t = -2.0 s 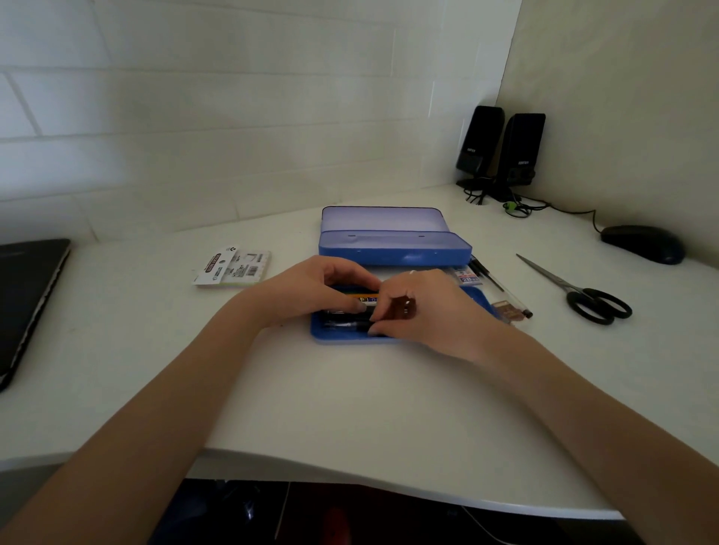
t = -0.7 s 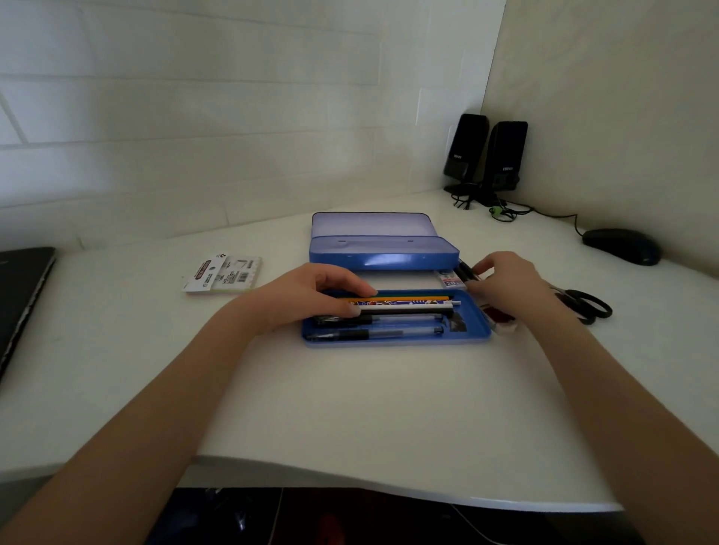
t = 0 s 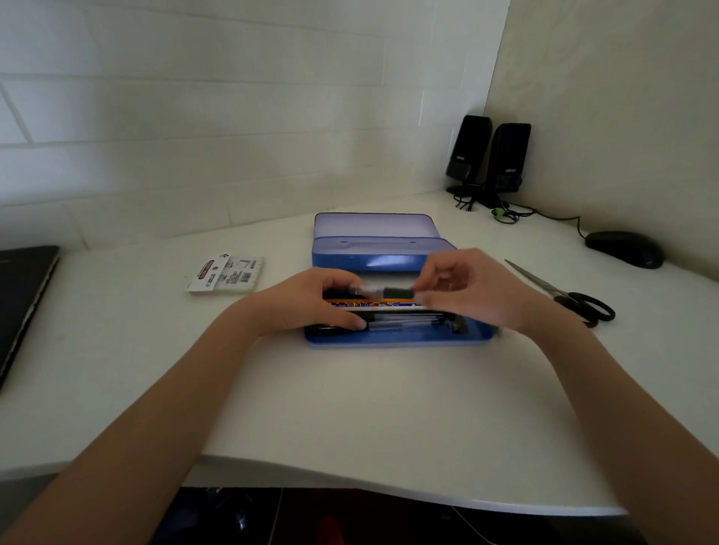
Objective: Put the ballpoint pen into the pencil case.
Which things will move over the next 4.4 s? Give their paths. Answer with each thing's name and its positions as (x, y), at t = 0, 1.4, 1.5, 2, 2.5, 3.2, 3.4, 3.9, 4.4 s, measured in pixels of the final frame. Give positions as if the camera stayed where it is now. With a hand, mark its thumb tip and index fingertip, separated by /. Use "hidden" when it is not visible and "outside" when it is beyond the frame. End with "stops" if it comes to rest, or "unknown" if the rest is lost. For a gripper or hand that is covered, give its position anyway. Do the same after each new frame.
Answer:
clear ballpoint pen with black grip: (416, 294) (382, 332) (382, 332) (382, 332) hidden hidden hidden hidden hidden
clear ballpoint pen with black grip: hidden (486, 285) (485, 283) (413, 308) (394, 331) (372, 337) (372, 336) (377, 336) (382, 336)
left hand: (368, 324)/(383, 297) (369, 335)/(387, 301) (369, 333)/(387, 300) (366, 332)/(385, 297) (365, 328)/(385, 296) (365, 328)/(382, 297) (365, 326)/(382, 296) (344, 260)/(345, 263) (363, 352)/(383, 287)
right hand: (412, 299)/(416, 300) (478, 280)/(481, 279) (483, 282)/(487, 282) (406, 309)/(401, 306) (388, 332)/(396, 332) (367, 337)/(372, 338) (367, 335)/(378, 340) (448, 256)/(440, 238) (445, 255)/(443, 253)

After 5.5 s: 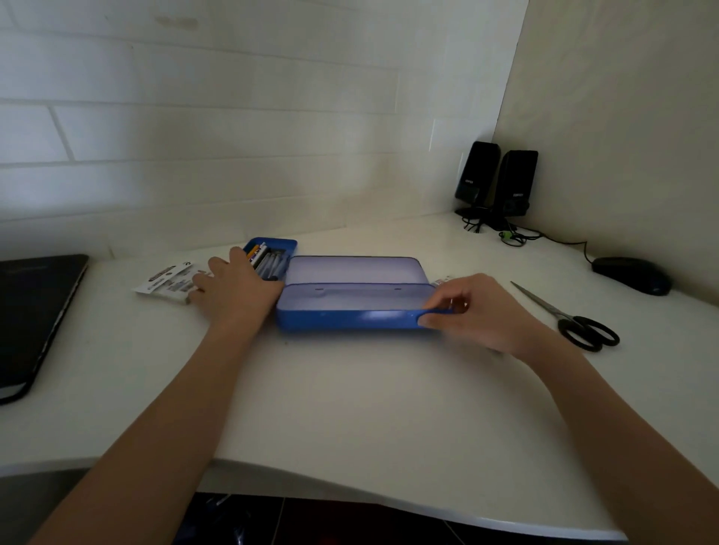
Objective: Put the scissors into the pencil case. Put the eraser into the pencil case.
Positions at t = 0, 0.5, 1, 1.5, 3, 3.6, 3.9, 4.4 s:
blue metal pencil case with hinged lid: (359, 296) (366, 302) (376, 303) stops
black-handled scissors: (567, 319) (567, 319) (561, 315) (533, 292) (368, 329) (379, 332) stops
eraser in white, blue and red sleeve: (443, 282) (443, 282) (443, 282) (443, 282) (443, 282) (457, 283) (468, 256) (442, 320)
left hand: (275, 280)/(242, 264) (265, 271)/(249, 260) (278, 260)/(266, 259) (316, 275)/(307, 261) (321, 276)/(314, 267) (306, 278)/(315, 281) stops
right hand: (418, 320)/(420, 319) (415, 313)/(437, 335) (535, 303)/(526, 302) (524, 278)/(509, 267) (335, 305)/(351, 313) (453, 286)/(445, 285) (458, 259)/(467, 250) (436, 311)/(427, 298)

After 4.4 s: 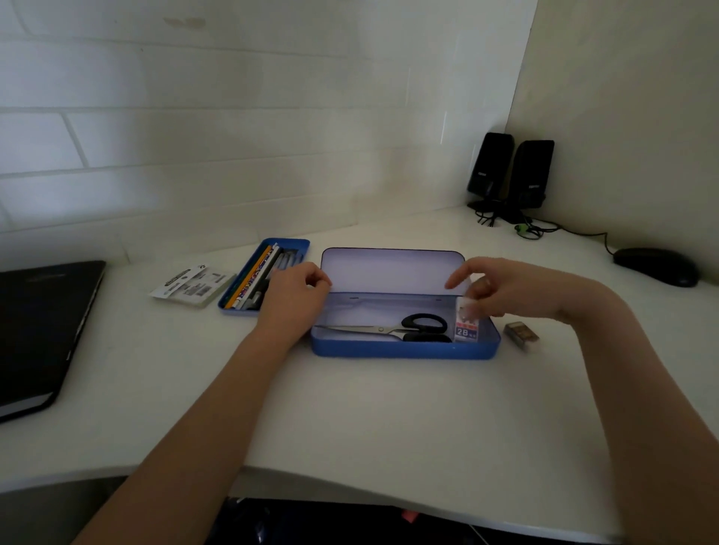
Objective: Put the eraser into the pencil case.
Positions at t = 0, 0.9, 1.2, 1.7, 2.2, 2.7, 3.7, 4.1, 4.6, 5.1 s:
black-handled scissors: (395, 330) (395, 330) (395, 330) (395, 330) (395, 330) (395, 330) (395, 330) (395, 330) (407, 336) (410, 338)
eraser in white, blue and red sleeve: (466, 320) (474, 336) (474, 336) (474, 336) (474, 336) (474, 336) (479, 335) (485, 339) stops
eraser in brown sleeve: (522, 335) (524, 341) (520, 336) (456, 291) (462, 310) (465, 311) (463, 315) (465, 318) hidden hidden
left hand: (321, 278)/(329, 283) (324, 278)/(332, 282) (324, 278)/(333, 281) (324, 279)/(332, 281) (325, 279)/(333, 281) (325, 279)/(333, 282) (329, 280)/(336, 283) (328, 280)/(335, 283) (327, 280)/(336, 283) (234, 266)/(227, 245)
right hand: (459, 312)/(448, 298) (498, 332)/(519, 329) (517, 356)/(514, 338) (447, 309)/(438, 290) (446, 308)/(447, 302) (447, 317)/(448, 308) (473, 343)/(445, 309) (453, 321)/(440, 314) (414, 331)/(415, 322) (418, 288)/(414, 294)

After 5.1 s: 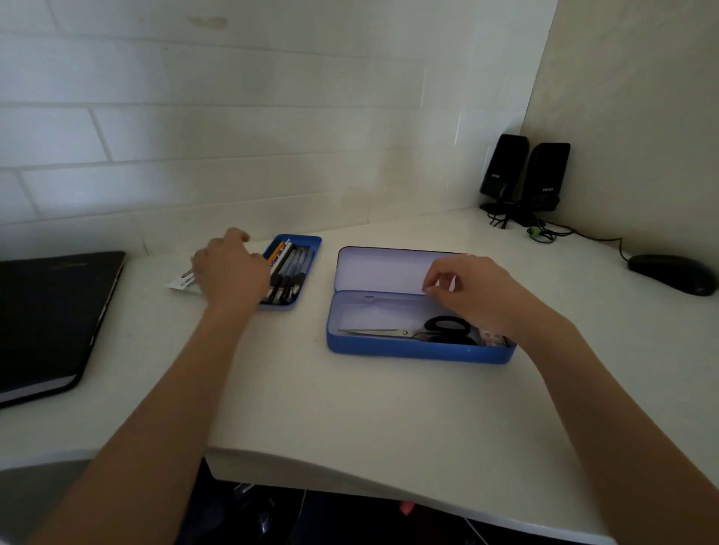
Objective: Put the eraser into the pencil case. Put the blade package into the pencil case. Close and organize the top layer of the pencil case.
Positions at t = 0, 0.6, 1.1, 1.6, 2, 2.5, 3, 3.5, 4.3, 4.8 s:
blue insert tray with pencils: (284, 272) (284, 272) (284, 272) (284, 272) (284, 272) (284, 272) (284, 272) (283, 268) (343, 256) (406, 298)
white blade package with barcode: (189, 282) (201, 279) (258, 237) (360, 307) (374, 311) (377, 320) stops
left hand: (246, 259)/(240, 239) (236, 277)/(211, 265) (290, 248)/(261, 227) (377, 338)/(371, 279) (366, 326)/(378, 283) (373, 320)/(394, 311) (369, 315)/(387, 296) (304, 292)/(257, 250) (337, 291)/(292, 202) (368, 329)/(349, 227)
right hand: (427, 286)/(423, 292) (412, 303)/(407, 306) (413, 297)/(407, 303) (385, 288)/(380, 263) (395, 292)/(388, 280) (410, 291)/(399, 294) (462, 265)/(456, 247) (453, 274)/(449, 255) (462, 241)/(455, 234) (478, 270)/(466, 261)

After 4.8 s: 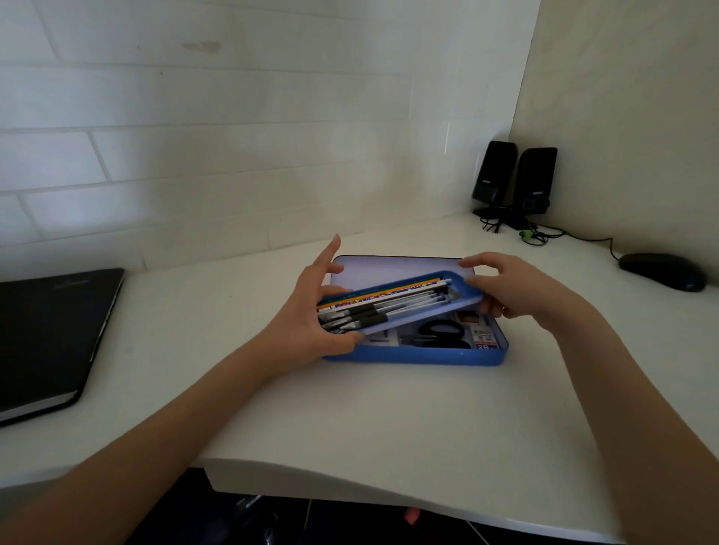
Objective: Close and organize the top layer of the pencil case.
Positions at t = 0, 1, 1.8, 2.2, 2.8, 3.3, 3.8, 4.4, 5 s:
blue insert tray with pencils: (399, 305) (414, 324) stops
left hand: (362, 336)/(341, 237) (357, 358)/(347, 260) (347, 359)/(355, 278) (344, 353)/(357, 285) (343, 354)/(364, 297) (339, 309)/(351, 310) (341, 315)/(350, 313) (340, 315)/(350, 309) (341, 311)/(339, 314)
right hand: (469, 275)/(457, 265) (481, 310)/(476, 304) (463, 286)/(461, 279) (396, 309)/(393, 312) (402, 318)/(404, 323) (471, 334)/(473, 327) (457, 325)/(458, 326) (446, 320)/(455, 324) (452, 332)/(456, 330)

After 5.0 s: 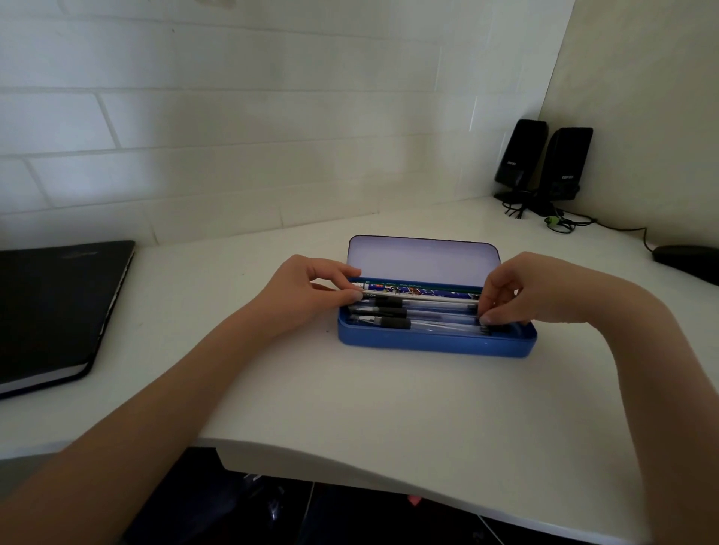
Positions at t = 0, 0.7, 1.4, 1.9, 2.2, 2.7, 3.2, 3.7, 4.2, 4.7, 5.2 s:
right hand: (475, 320)/(479, 319) (473, 308)/(481, 323) (465, 314)/(486, 323) (467, 327)/(490, 331) (468, 319)/(481, 314) (468, 323)/(469, 324) (455, 325)/(458, 326) (457, 317)/(460, 315) (456, 325)/(453, 321) (451, 326)/(457, 320) (453, 321)/(464, 313)

